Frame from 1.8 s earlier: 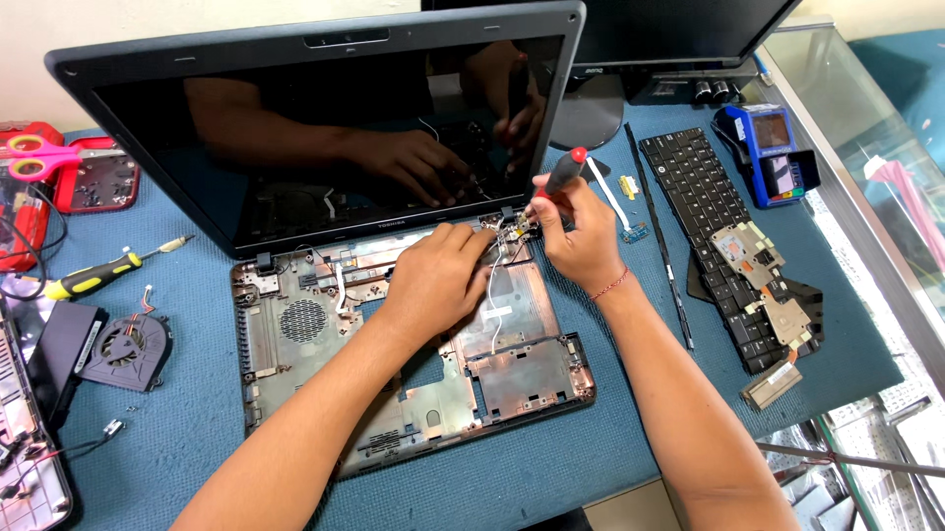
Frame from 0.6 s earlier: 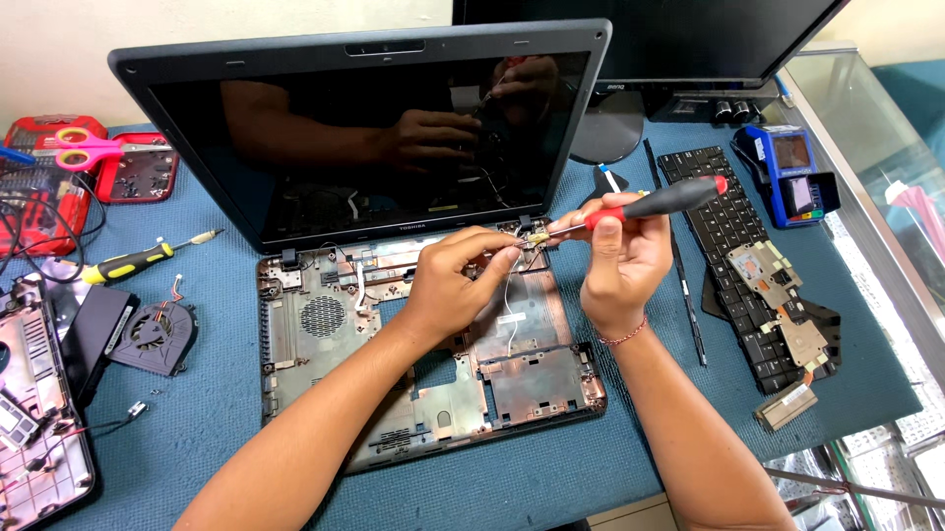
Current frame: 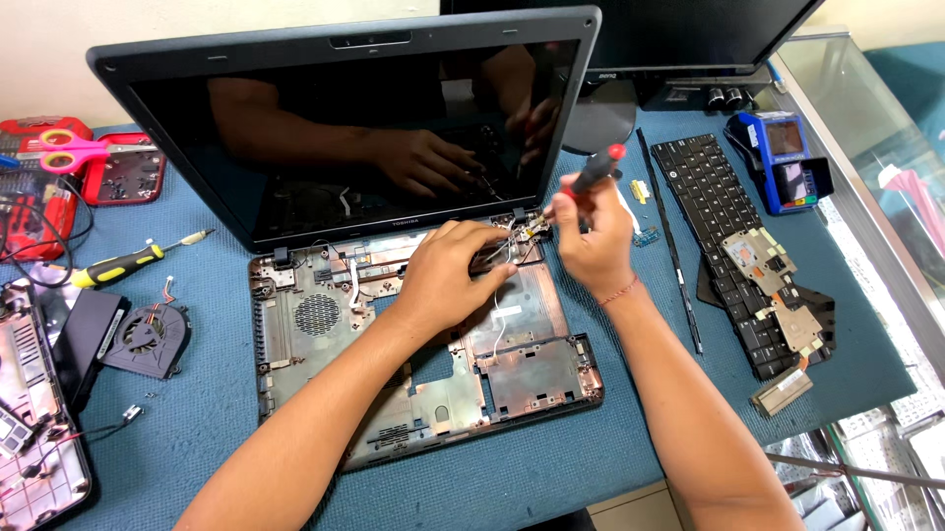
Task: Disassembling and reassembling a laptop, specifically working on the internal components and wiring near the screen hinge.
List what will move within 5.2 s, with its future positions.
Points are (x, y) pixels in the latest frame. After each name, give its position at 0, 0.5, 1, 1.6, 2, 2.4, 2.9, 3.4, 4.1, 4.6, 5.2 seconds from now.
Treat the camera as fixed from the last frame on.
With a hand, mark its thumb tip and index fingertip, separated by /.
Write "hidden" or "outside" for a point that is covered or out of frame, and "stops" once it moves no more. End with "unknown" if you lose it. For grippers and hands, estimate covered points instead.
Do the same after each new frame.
red and black screwdriver: (576, 187) (566, 188) (561, 193) (555, 196) (559, 183) (557, 185) (551, 178) (559, 187) (557, 182) stops
left hand: (510, 269)/(506, 236) (510, 272)/(505, 241) (509, 241)/(513, 207) (584, 200)/(579, 153) (586, 172)/(605, 151) (597, 174)/(597, 119) (583, 163)/(585, 119) (585, 167)/(596, 110) (573, 149)/(607, 119) (587, 156)/(613, 141) (615, 173)/(583, 147)
right hand: (566, 192)/(566, 180) (551, 197)/(556, 181) (529, 202)/(556, 192) (534, 195)/(556, 209) (546, 205)/(557, 191) (537, 203)/(553, 198) (537, 197)/(543, 194) (537, 204)/(555, 183) (544, 194)/(550, 192) (549, 195)/(556, 183) (554, 199)/(557, 178)

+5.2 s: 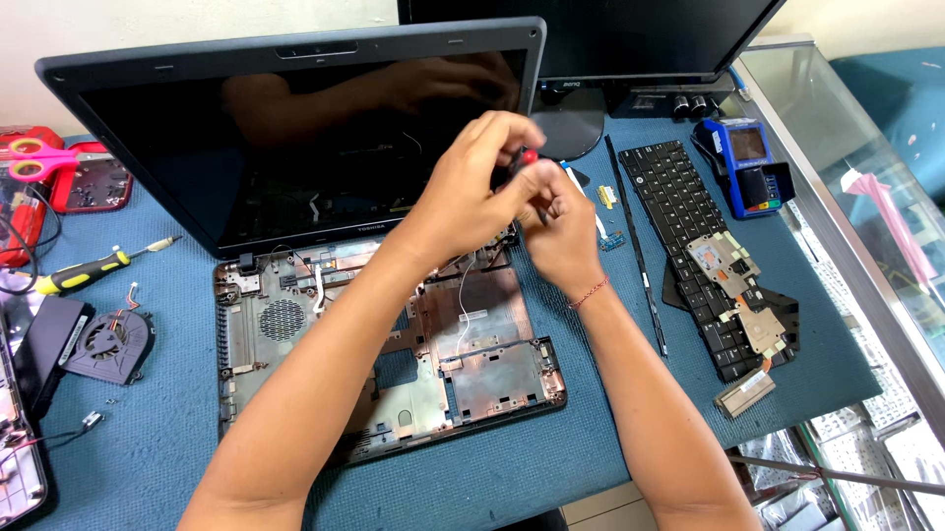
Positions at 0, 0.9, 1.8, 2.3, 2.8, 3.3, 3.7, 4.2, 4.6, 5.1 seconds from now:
red and black screwdriver: (511, 180) (516, 184) (504, 188) (504, 191) (516, 186) (511, 184) (513, 190) (502, 186) (505, 191) (557, 185)
left hand: (557, 175)/(527, 149) (529, 163)/(548, 155) (541, 180)/(538, 121) (549, 190)/(535, 109) (530, 160)/(559, 118) (513, 154)/(544, 129) (535, 177)/(520, 108) (518, 168)/(508, 91) (507, 163)/(539, 122) (494, 202)/(505, 191)
right hand: (512, 202)/(514, 182) (502, 202)/(511, 199) (483, 205)/(507, 203) (484, 210)/(493, 204) (500, 202)/(510, 198) (502, 203)/(497, 190) (494, 208)/(520, 194) (485, 206)/(507, 192) (490, 207)/(503, 199) (553, 181)/(560, 157)

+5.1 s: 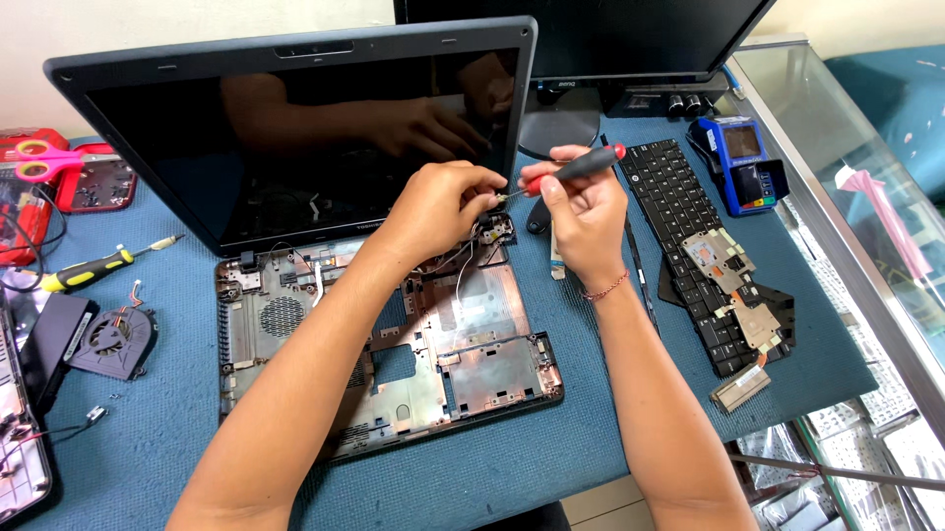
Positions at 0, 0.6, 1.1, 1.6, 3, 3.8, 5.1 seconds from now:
red and black screwdriver: (552, 180) (553, 175) (554, 179) (556, 177) (529, 182) stops
left hand: (491, 198)/(502, 188) (463, 192)/(467, 181) (463, 202)/(463, 191) (477, 221)/(475, 206) (567, 170)/(562, 134) (545, 160)/(566, 129) (543, 162)/(573, 136)
right hand: (548, 176)/(555, 153) (556, 173)/(564, 159) (561, 173)/(570, 159) (551, 173)/(565, 151) (520, 200)/(534, 199) (520, 193)/(529, 181) (520, 195)/(522, 194)

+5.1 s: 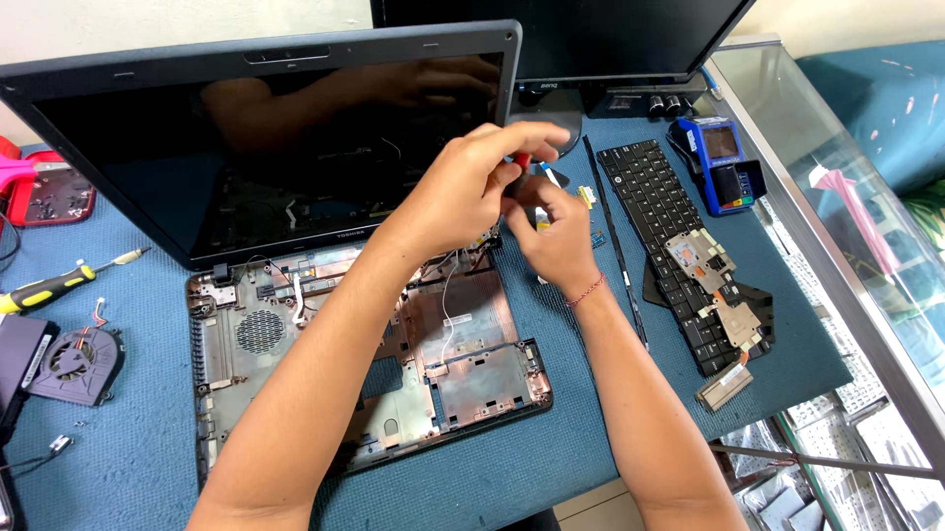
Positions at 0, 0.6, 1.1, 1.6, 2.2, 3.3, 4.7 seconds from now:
red and black screwdriver: (511, 186) (517, 180) (519, 187) (518, 189) (506, 200) (369, 264) (338, 322)
left hand: (529, 170)/(560, 144) (530, 151)/(559, 120) (522, 162)/(549, 166) (549, 187)/(547, 157) (501, 168)/(547, 166) (342, 325)/(337, 297) (288, 339)/(294, 331)
right hand: (506, 201)/(508, 201) (506, 202)/(509, 198) (503, 199)/(514, 194) (502, 209)/(507, 204) (483, 211)/(502, 207) (449, 243)/(430, 235) (374, 315)/(393, 300)

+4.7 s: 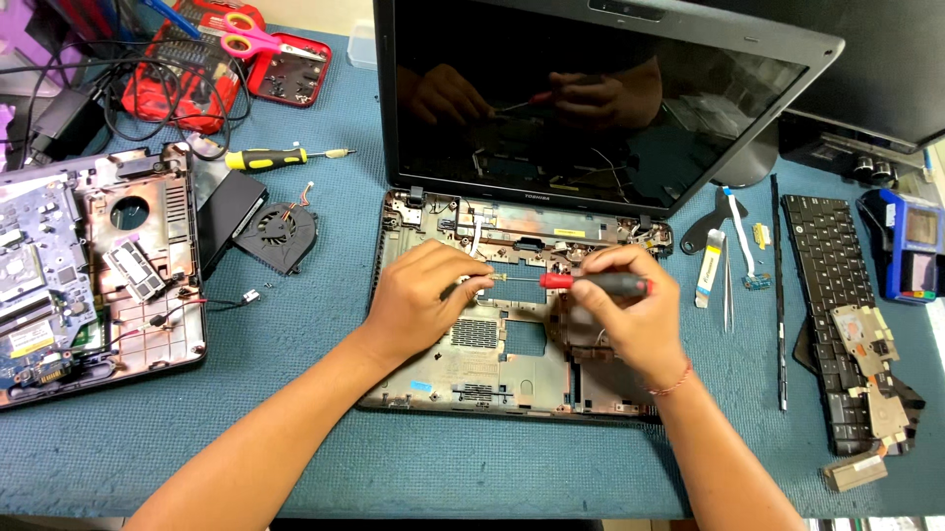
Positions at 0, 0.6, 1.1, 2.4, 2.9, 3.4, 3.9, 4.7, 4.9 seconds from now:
red and black screwdriver: (573, 282) (538, 208) (591, 293) (714, 227) (722, 232) stops
thin white wire: (601, 333) (601, 333) (601, 333) (601, 333) (601, 333) (601, 333) (617, 296) (607, 281) (635, 270)
left hand: (493, 280)/(494, 274) (466, 250)/(459, 249) (495, 279)/(492, 276) (491, 278)/(484, 251) (493, 279)/(486, 251) (510, 295)/(513, 278) (596, 278)/(604, 244) (560, 233)/(584, 232) (560, 229)/(583, 228)
right hand: (572, 285)/(591, 277) (627, 252)/(625, 238) (605, 293)/(594, 280) (676, 223)/(705, 196) (692, 255)/(708, 216) (616, 257)/(617, 246) (625, 272)/(624, 274) (630, 261)/(635, 249) (639, 253)/(640, 251)

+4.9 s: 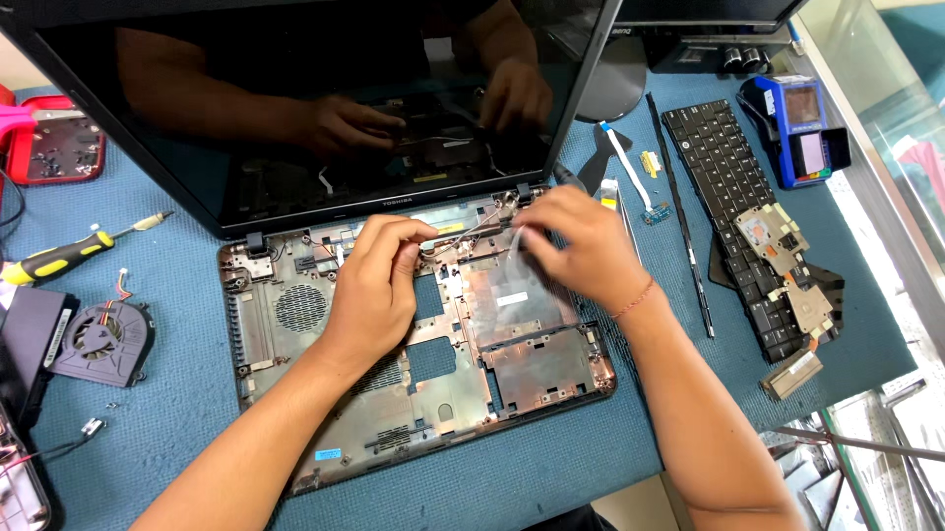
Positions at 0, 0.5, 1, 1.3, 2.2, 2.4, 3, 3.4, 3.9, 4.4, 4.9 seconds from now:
thin white wire: (511, 254) (565, 189) (563, 227) (577, 228) (501, 272) (525, 268) (494, 243) (521, 215) (596, 210) (540, 224) (528, 219)
dark cable with white connector: (464, 236) (483, 256) (486, 268) (478, 239) (485, 253) (485, 253) (470, 257) (496, 249) (523, 240) (488, 232) (488, 234)
left hand: (410, 239)/(434, 230) (435, 266)/(456, 262) (454, 294)/(473, 300) (436, 270)/(454, 270) (443, 268)/(457, 266) (445, 270)/(460, 273) (454, 271)/(465, 249) (511, 254)/(515, 221) (520, 245)/(505, 226) (508, 247)/(486, 208) (511, 249)/(489, 198)
right hand: (514, 231)/(514, 229) (519, 187)/(523, 175) (510, 199)/(510, 198) (532, 191)/(520, 186) (537, 219)/(521, 196) (522, 225)/(516, 220) (491, 251)/(498, 206) (501, 255)/(505, 192) (564, 210)/(547, 182) (529, 235)/(521, 224) (512, 212)/(510, 207)

